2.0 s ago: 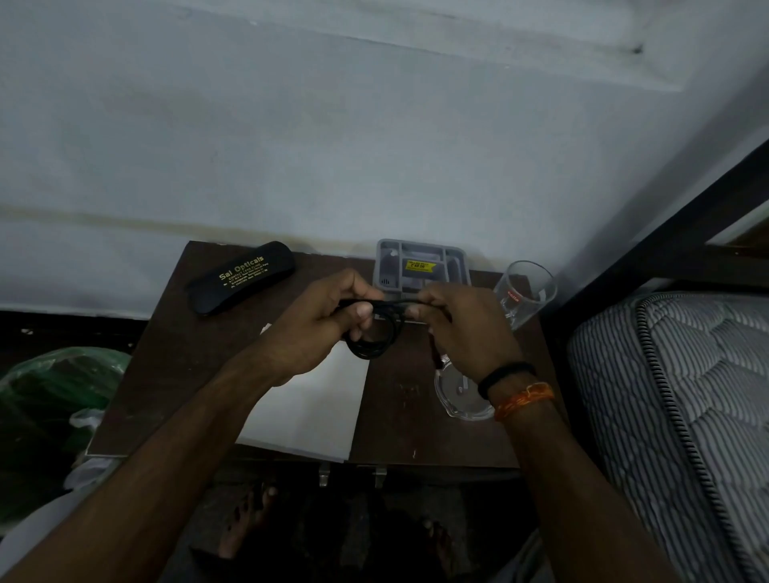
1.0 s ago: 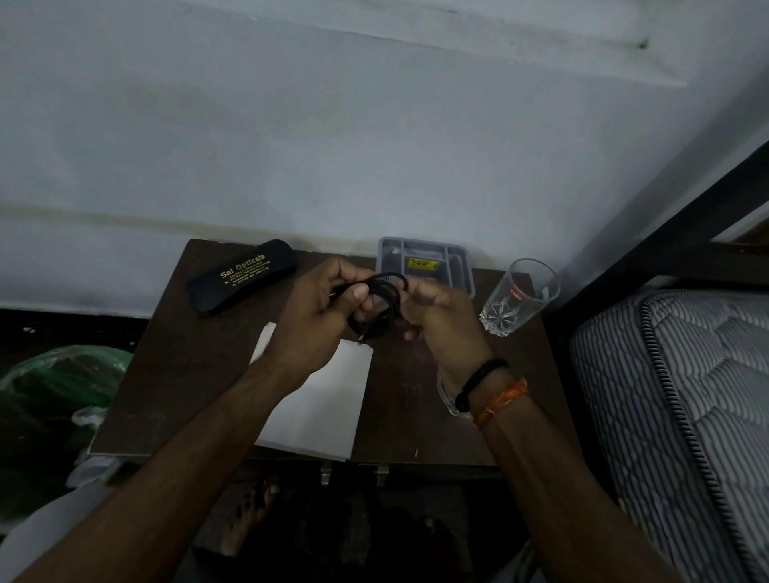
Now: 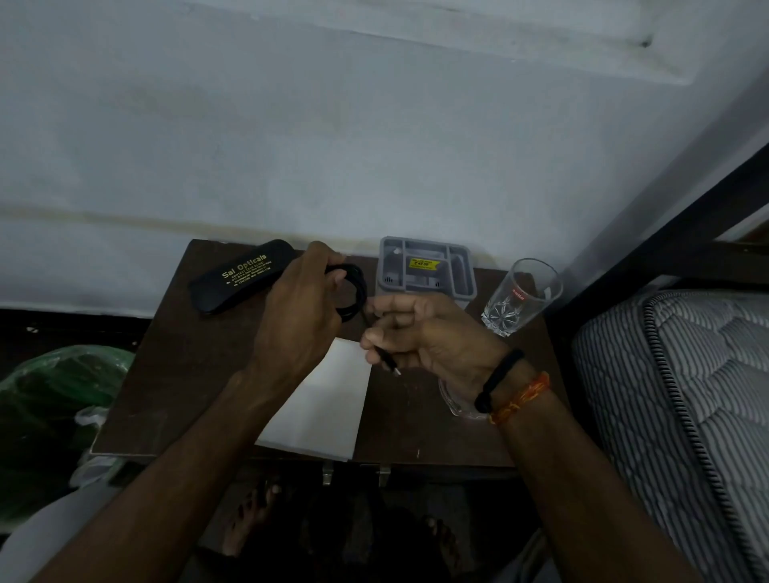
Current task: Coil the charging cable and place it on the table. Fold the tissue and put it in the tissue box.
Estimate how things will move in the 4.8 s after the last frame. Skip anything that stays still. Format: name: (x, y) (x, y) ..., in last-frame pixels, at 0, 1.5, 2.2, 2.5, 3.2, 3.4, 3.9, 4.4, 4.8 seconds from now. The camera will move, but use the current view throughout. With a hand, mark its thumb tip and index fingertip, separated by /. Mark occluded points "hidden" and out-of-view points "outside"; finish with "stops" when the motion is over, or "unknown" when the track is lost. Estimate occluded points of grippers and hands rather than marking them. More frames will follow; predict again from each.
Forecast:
black charging cable: (350, 295) (368, 288) (367, 308) (354, 330) (319, 303) (312, 288) (310, 280) stops
left hand: (329, 285)/(340, 264) (363, 282)/(368, 258) (356, 299)/(356, 290) (348, 313)/(343, 318) (280, 313)/(269, 312) (272, 321)/(270, 324) (261, 318)/(265, 321) (254, 317)/(257, 310) (261, 323)/(261, 312)
right hand: (369, 335)/(362, 309) (370, 295)/(370, 281) (380, 316)/(382, 309) (365, 327)/(373, 327) (318, 308)/(329, 306) (310, 294)/(323, 294) (299, 345)/(320, 320) (317, 377)/(332, 334) (321, 376)/(336, 324)

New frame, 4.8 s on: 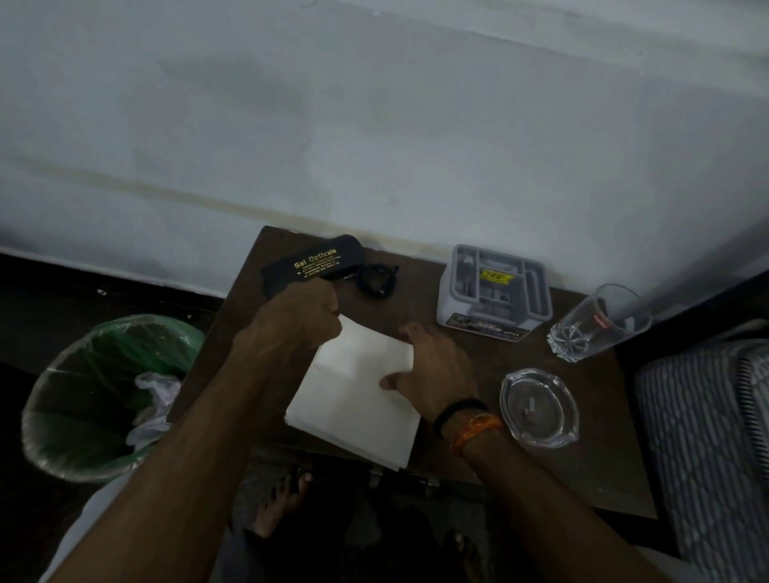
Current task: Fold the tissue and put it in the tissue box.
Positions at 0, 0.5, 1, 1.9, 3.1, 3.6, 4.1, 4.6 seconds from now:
bunch of white tissues: (357, 388) (352, 387) (370, 356) (382, 316) (381, 371) (418, 367) (426, 324) (439, 319)
left hand: (330, 319)/(329, 308) (332, 339)/(334, 310) (356, 340)/(360, 316) (364, 281)/(370, 281) (346, 323)/(351, 330) (362, 302)/(351, 307) (430, 311)/(428, 302) (443, 331)/(439, 299)
right hand: (381, 380)/(400, 328) (381, 377)/(393, 364) (396, 354)/(415, 343) (415, 341)/(416, 316) (409, 371)/(408, 359) (442, 366)/(438, 340) (459, 328)/(443, 302) (455, 345)/(459, 309)

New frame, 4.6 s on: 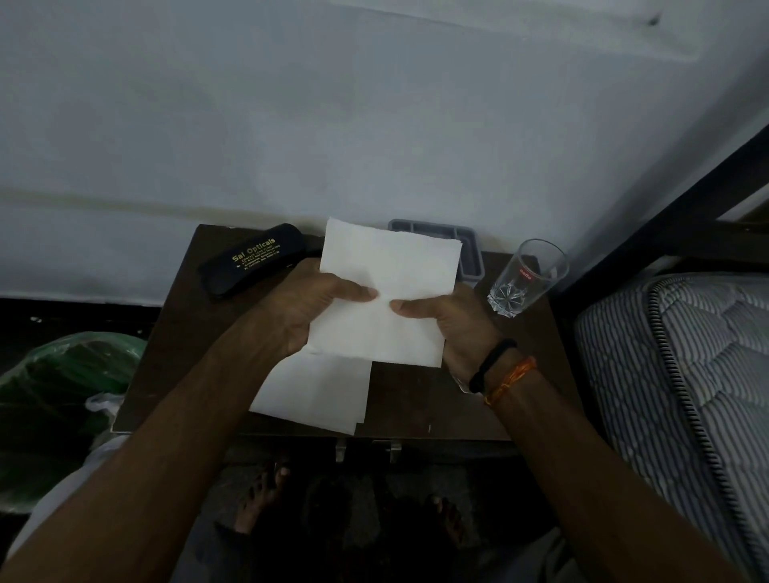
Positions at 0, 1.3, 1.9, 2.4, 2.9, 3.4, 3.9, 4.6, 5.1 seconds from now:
bunch of white tissues: (383, 292) (433, 330) (419, 305) (410, 305) (392, 309) (386, 309) (392, 309) (392, 308) (497, 250)
left hand: (377, 298)/(373, 270) (416, 328)/(414, 298) (403, 298)/(405, 280) (403, 296)/(416, 291) (387, 268)/(422, 281) (394, 272)/(406, 274) (401, 271)/(408, 273) (416, 281)/(398, 275) (397, 300)/(402, 256)
right hand: (392, 311)/(394, 278) (436, 341)/(452, 304) (431, 316)/(435, 292) (396, 306)/(424, 274) (380, 305)/(396, 284) (415, 288)/(428, 282) (383, 310)/(380, 291) (385, 316)/(377, 296) (484, 258)/(495, 249)

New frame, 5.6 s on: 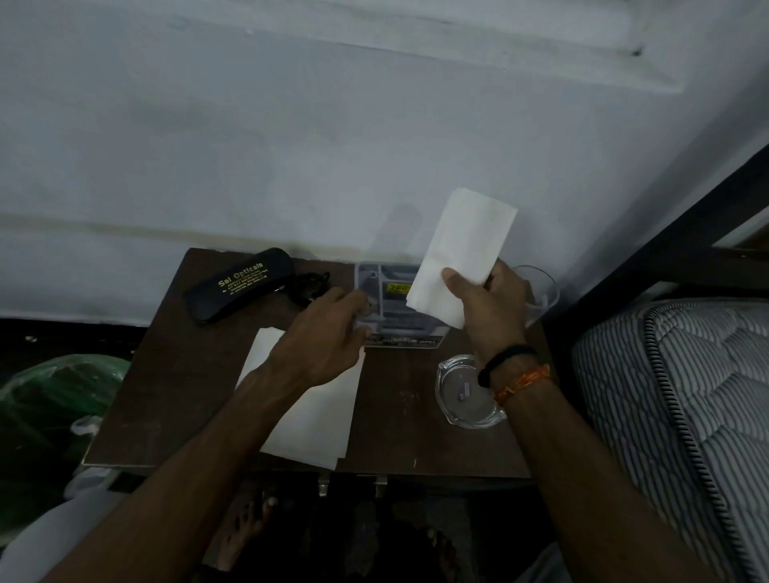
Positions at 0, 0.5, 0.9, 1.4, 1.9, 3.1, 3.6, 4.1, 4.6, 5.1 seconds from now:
bunch of white tissues: (463, 256) (416, 247) (402, 241) (425, 226) (422, 238) (405, 249) (408, 256) (406, 259) stops
bunch of white tissues: (298, 397) (298, 397) (298, 397) (298, 397) (298, 397) (298, 397) (298, 397) (298, 397) (298, 397) (280, 404)
left hand: (368, 327)/(368, 309) (380, 286)/(360, 261) (380, 276)/(376, 277) (393, 253)/(388, 261) (391, 265)/(383, 275) (392, 264)/(373, 282) (389, 267)/(371, 280) (392, 267)/(382, 269) (367, 257)/(357, 243) (302, 376)/(310, 322)
right hand: (447, 269)/(458, 257) (402, 269)/(409, 251) (398, 266)/(407, 249) (424, 267)/(433, 264) (419, 275)/(427, 268) (416, 264)/(424, 255) (420, 271)/(426, 270) (419, 267)/(427, 261) (439, 275)/(443, 245) (314, 406)/(324, 363)

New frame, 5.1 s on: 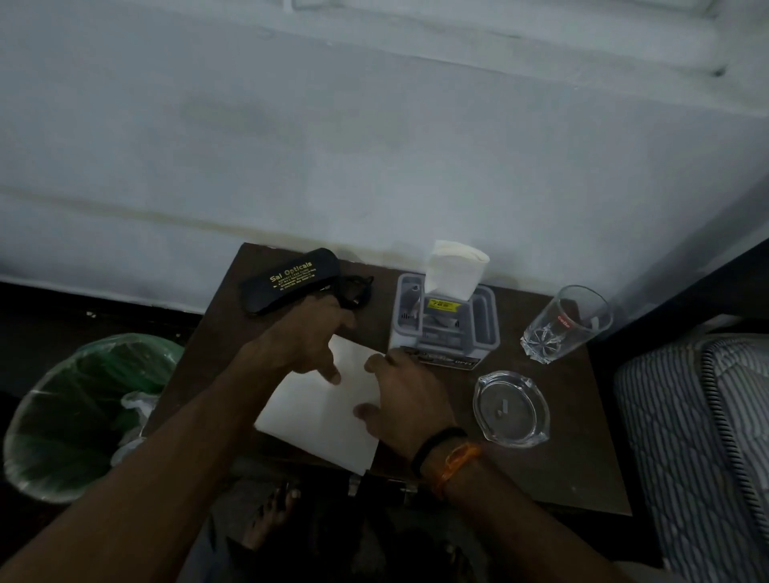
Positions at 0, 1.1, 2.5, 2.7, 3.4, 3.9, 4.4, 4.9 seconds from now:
bunch of white tissues: (327, 402) (350, 390) (399, 354) (402, 369) (405, 372) (410, 367) (410, 358) (417, 350)
left hand: (344, 376)/(353, 323) (339, 379)/(336, 351) (390, 349)/(382, 310) (394, 367)/(386, 328) (407, 374)/(384, 336) (401, 362)/(392, 321) (405, 343)/(403, 317) (403, 347)/(413, 320)
right hand: (355, 406)/(367, 365) (368, 394)/(398, 351) (408, 355)/(420, 318) (408, 369)/(418, 339) (410, 382)/(422, 346) (415, 371)/(429, 335) (418, 359)/(422, 320) (423, 359)/(421, 321)

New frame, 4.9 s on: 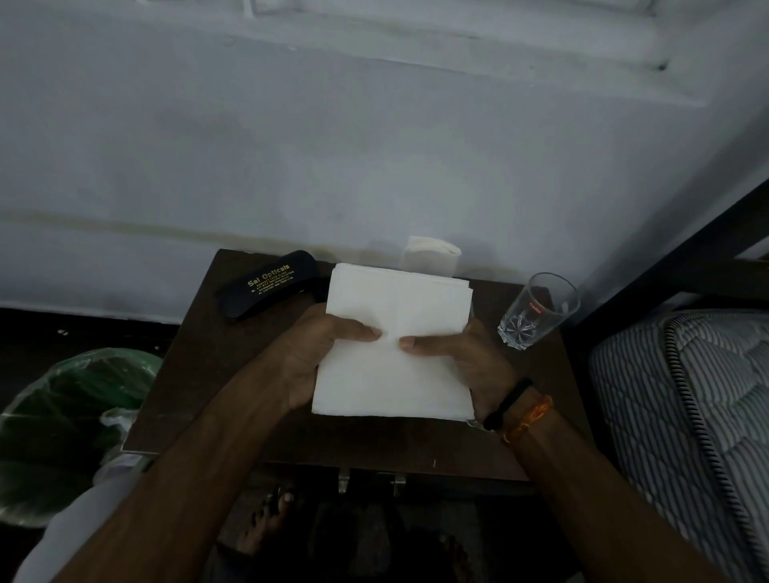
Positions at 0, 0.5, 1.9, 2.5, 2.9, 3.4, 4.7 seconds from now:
bunch of white tissues: (394, 343) (396, 346) (374, 345) (377, 345) (381, 343) (389, 341) (373, 325)
left hand: (382, 341)/(391, 315) (385, 319)/(386, 299) (381, 295)/(392, 291) (379, 295)/(390, 285) (382, 295)/(385, 281) (378, 290)/(380, 275) (369, 273)/(401, 290)
right hand: (402, 352)/(399, 316) (388, 331)/(389, 307) (365, 331)/(390, 295) (375, 314)/(398, 304) (381, 328)/(402, 307) (388, 327)/(413, 300) (367, 336)/(367, 306)

